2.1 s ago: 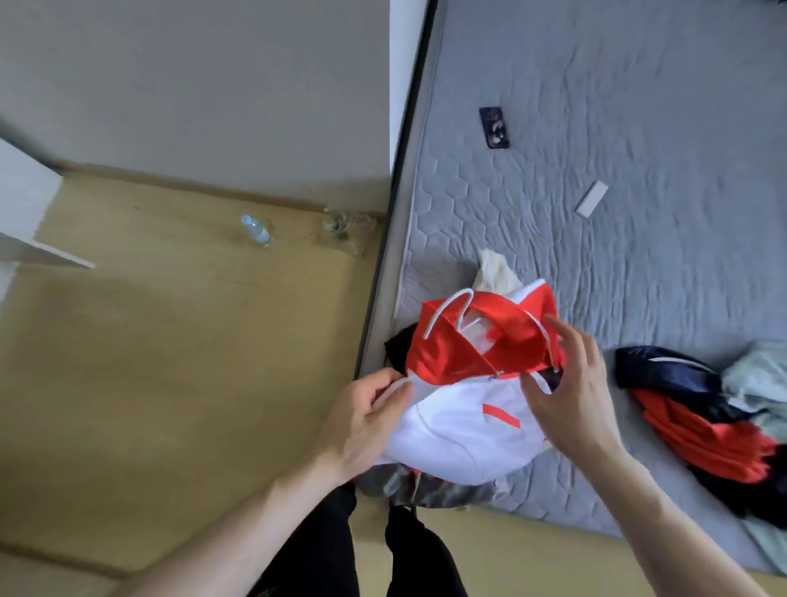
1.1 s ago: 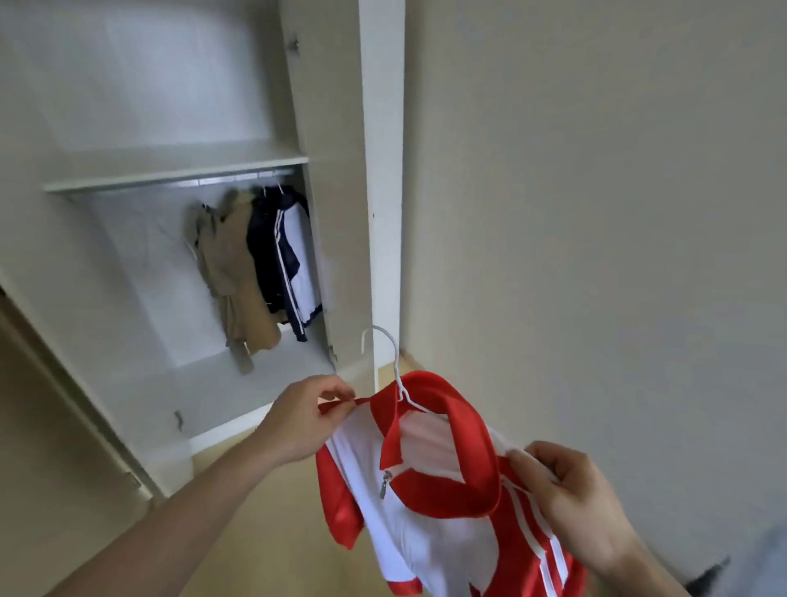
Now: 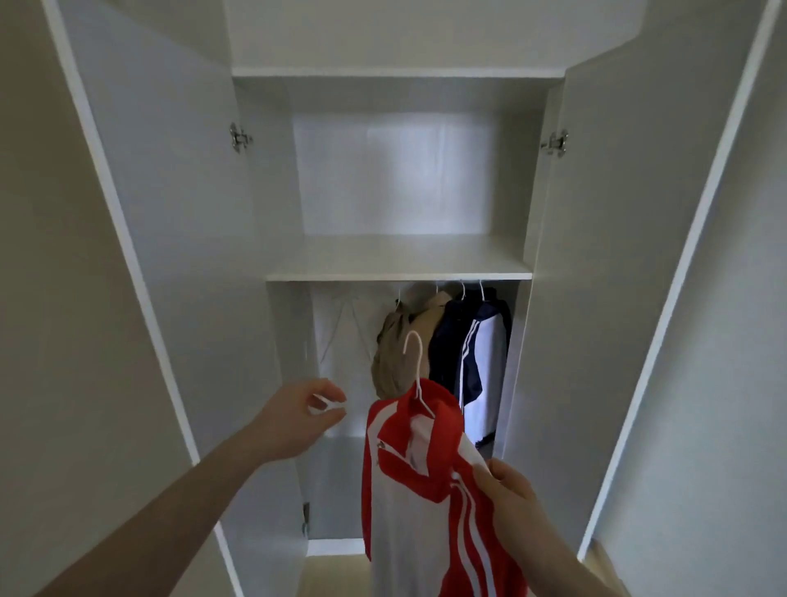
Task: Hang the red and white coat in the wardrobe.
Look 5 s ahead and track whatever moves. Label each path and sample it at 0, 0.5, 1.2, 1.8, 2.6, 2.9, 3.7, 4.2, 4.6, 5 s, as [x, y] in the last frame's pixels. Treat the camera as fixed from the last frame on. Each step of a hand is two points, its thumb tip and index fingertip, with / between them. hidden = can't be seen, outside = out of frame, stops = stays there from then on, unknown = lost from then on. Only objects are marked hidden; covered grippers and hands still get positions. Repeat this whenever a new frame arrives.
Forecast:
red and white coat: [437, 499] [382, 405] [381, 367] [391, 359] [345, 365] [339, 364] [350, 358] [376, 367] [388, 360] [382, 353]
white wire hanger: [418, 384] [379, 321] [395, 312] [385, 314] [336, 312] [334, 307] hidden hidden hidden hidden
white wire hanger: hidden hidden [371, 318] [370, 331] [311, 338] [297, 339] [313, 326] [328, 321] [346, 321] [343, 342]
left hand: [343, 409]/[344, 402] [334, 355]/[334, 351] [367, 321]/[367, 319] [373, 324]/[376, 320] [313, 328]/[311, 320] [303, 332]/[300, 322] [316, 333]/[315, 322] [334, 325]/[332, 314] [350, 325]/[347, 314] [348, 357]/[349, 342]
right hand: [470, 470]/[460, 490] [399, 368]/[390, 374] [401, 342]/[396, 349] [404, 343]/[399, 351] [365, 338]/[366, 350] [361, 331]/[356, 340] [375, 303]/[374, 309] [388, 326]/[391, 334] [395, 329]/[398, 338] [390, 338]/[391, 329]

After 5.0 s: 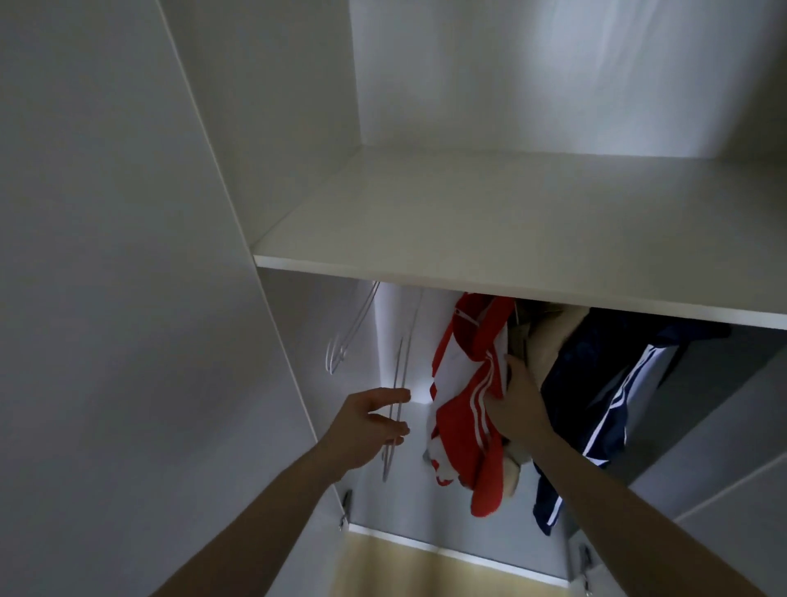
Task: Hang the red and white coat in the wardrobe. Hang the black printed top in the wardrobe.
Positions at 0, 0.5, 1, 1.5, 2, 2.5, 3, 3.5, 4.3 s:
red and white coat: [470, 406] [438, 409] [438, 409] [438, 409] hidden hidden hidden hidden hidden
white wire hanger: [397, 400] [379, 507] outside hidden hidden hidden hidden hidden hidden
left hand: [405, 430]/[409, 398] [374, 557]/[385, 522] outside unknown
right hand: [488, 386]/[493, 364] [470, 559]/[492, 529] outside unknown

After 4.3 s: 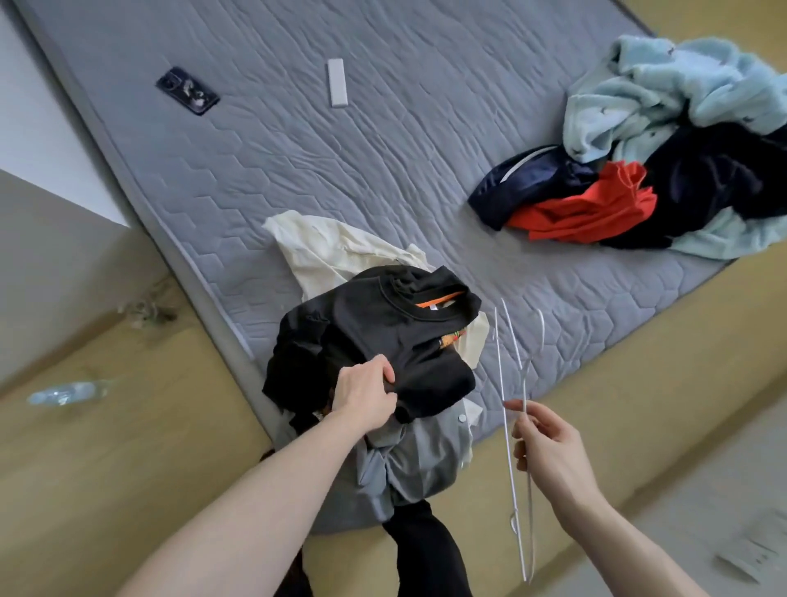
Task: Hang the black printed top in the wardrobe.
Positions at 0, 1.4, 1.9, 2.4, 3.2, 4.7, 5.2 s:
black printed top: [369, 345] outside outside outside outside outside outside
white wire hanger: [516, 431] outside hidden hidden hidden hidden hidden
right hand: [523, 415]/[504, 406] outside unknown

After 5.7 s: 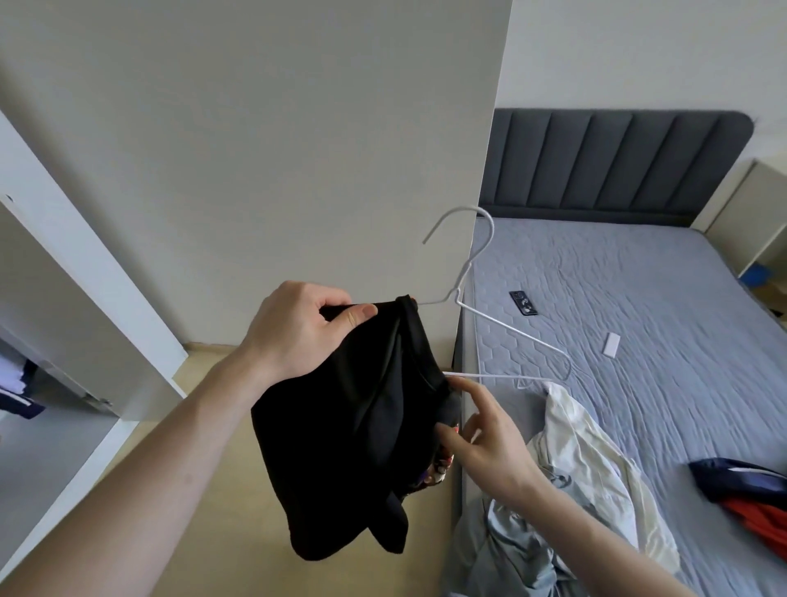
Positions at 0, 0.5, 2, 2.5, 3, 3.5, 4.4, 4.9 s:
black printed top: [350, 425] [359, 412] [387, 389] [366, 407] [426, 403] [438, 374] [313, 368] [4, 418]
white wire hanger: [461, 326] [426, 306] [428, 284] [402, 292] [405, 277] [394, 265] [232, 276] outside
left hand: [371, 301]/[340, 318] [334, 290]/[303, 314] [358, 303]/[340, 328] [333, 312]/[300, 344] [358, 293]/[346, 317] [373, 289]/[362, 274] [253, 291]/[249, 308] outside
right hand: [440, 430]/[441, 381] [503, 425]/[519, 432] [486, 412]/[453, 393] [503, 324]/[500, 289] [512, 302]/[513, 321] [499, 297]/[495, 312] [351, 297]/[349, 314] [89, 343]/[84, 360]

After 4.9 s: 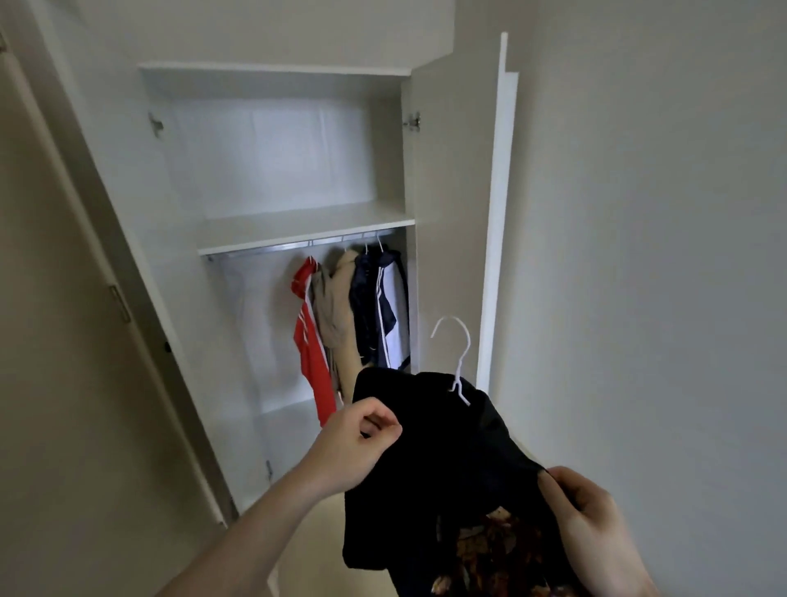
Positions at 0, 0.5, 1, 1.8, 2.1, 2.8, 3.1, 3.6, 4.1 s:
black printed top: [455, 492] [360, 412] [320, 380] [291, 360] [291, 368] [299, 350] [304, 346] [309, 350] [304, 361]
white wire hanger: [457, 384] [346, 283] [312, 255] [279, 249] [278, 257] [288, 248] [289, 250] stops
left hand: [399, 427]/[401, 429] [307, 326]/[305, 324] [274, 298]/[272, 298] [252, 292]/[252, 290] [251, 295]/[251, 292] [254, 295]/[240, 289] [253, 301]/[239, 296] [254, 307]/[240, 304] [249, 308]/[244, 308]
right hand: [536, 478]/[527, 494] [393, 345]/[391, 363] [343, 303]/[348, 313] [294, 301]/[294, 302] [295, 305]/[296, 304] [296, 278]/[290, 279] [300, 272]/[294, 276] [301, 282]/[301, 287] [297, 289]/[302, 278]

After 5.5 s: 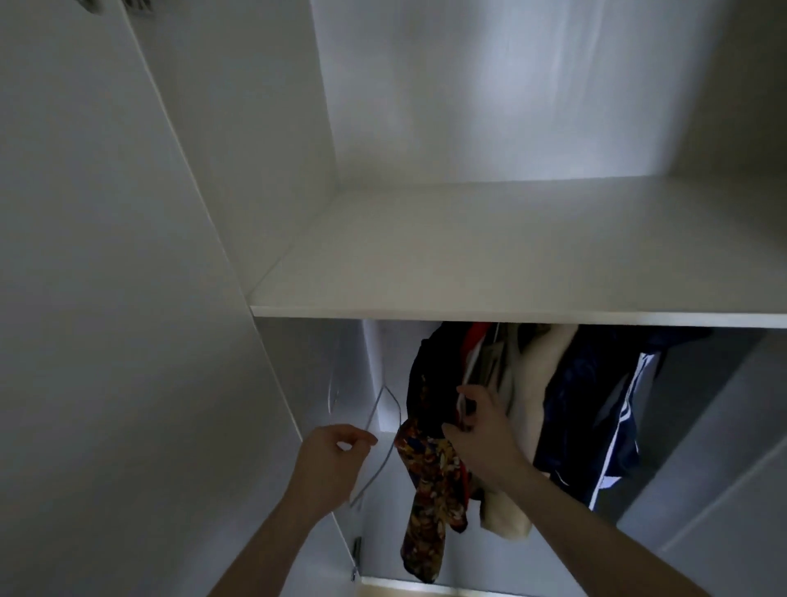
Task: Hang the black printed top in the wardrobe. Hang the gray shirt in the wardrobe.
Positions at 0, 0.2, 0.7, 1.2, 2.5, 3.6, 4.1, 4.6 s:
white wire hanger: [379, 443] [378, 494] outside hidden hidden hidden hidden hidden
left hand: [364, 436]/[374, 440] [370, 481]/[376, 492] outside unknown
right hand: [444, 422]/[456, 389] [449, 466]/[466, 439] outside unknown

